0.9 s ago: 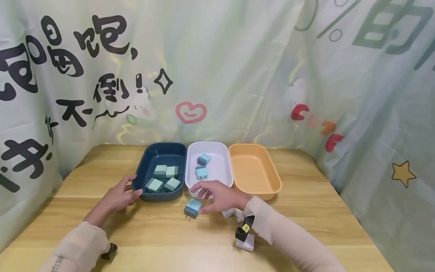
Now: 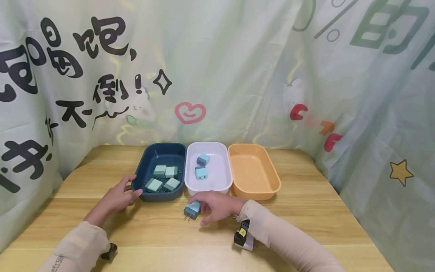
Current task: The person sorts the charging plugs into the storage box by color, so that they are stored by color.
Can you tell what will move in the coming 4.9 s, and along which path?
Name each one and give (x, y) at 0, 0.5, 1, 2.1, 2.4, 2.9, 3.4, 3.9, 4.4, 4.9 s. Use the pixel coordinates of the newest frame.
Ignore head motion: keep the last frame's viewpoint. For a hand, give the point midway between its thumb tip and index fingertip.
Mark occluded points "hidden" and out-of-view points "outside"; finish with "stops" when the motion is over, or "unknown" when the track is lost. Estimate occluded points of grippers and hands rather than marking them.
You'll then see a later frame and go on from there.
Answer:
blue charging plug: (192, 209) (195, 215) (196, 220) (193, 202) (193, 196) (192, 188) (195, 179) (199, 177) (200, 179) (199, 184)
right hand: (197, 216) (198, 217) (200, 222) (199, 205) (199, 198) (199, 190) (202, 180) (205, 178) stops

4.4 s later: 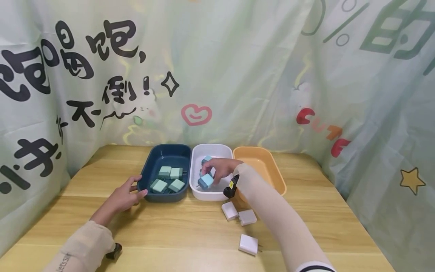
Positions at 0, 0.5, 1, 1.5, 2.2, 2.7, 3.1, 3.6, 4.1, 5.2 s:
right hand: (212, 182) (212, 181) (218, 179) (229, 183) (252, 206) (256, 216) (253, 220) (253, 222) (251, 223) (252, 213)

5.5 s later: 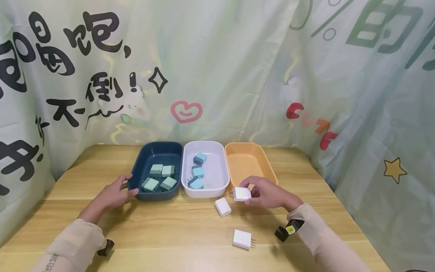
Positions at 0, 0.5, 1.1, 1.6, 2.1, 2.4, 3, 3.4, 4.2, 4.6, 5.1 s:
white charging plug: (242, 194) (242, 177) (240, 167) (238, 162) (237, 158) (237, 160) (234, 162) stops
right hand: (247, 197) (246, 181) (245, 170) (244, 165) (242, 162) (243, 163) (244, 161) (246, 165) (249, 188) (249, 201) (249, 222)

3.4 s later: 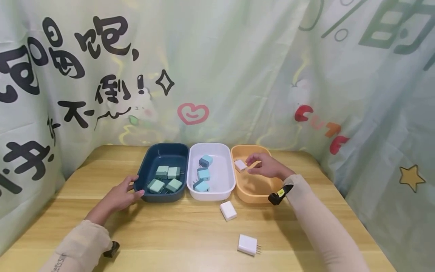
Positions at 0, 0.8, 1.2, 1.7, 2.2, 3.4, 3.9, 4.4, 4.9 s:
white charging plug: (247, 245) (247, 245) (247, 245) (247, 245) (247, 245) (245, 242) (243, 237) (245, 219) (245, 206)
right hand: (252, 168) (255, 192) (255, 205) (254, 227) (255, 242) (251, 246) (249, 240) (251, 223) (252, 211)

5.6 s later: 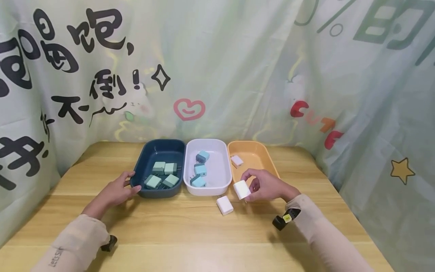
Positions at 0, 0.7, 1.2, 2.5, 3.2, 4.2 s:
white charging plug: (242, 190) (242, 182) (242, 177) (245, 165) (245, 168) (245, 172)
right hand: (248, 193) (248, 185) (248, 180) (251, 168) stops

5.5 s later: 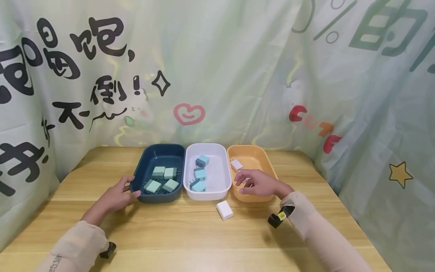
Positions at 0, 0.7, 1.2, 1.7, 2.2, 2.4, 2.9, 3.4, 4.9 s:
white charging plug: (225, 209) (225, 209) (225, 210) (223, 214) (224, 213) (224, 211) (229, 194) (234, 178) (243, 162)
right hand: (241, 188) (235, 209) (230, 213) (227, 216) (228, 217) (229, 214) (233, 198) (238, 182) (247, 166)

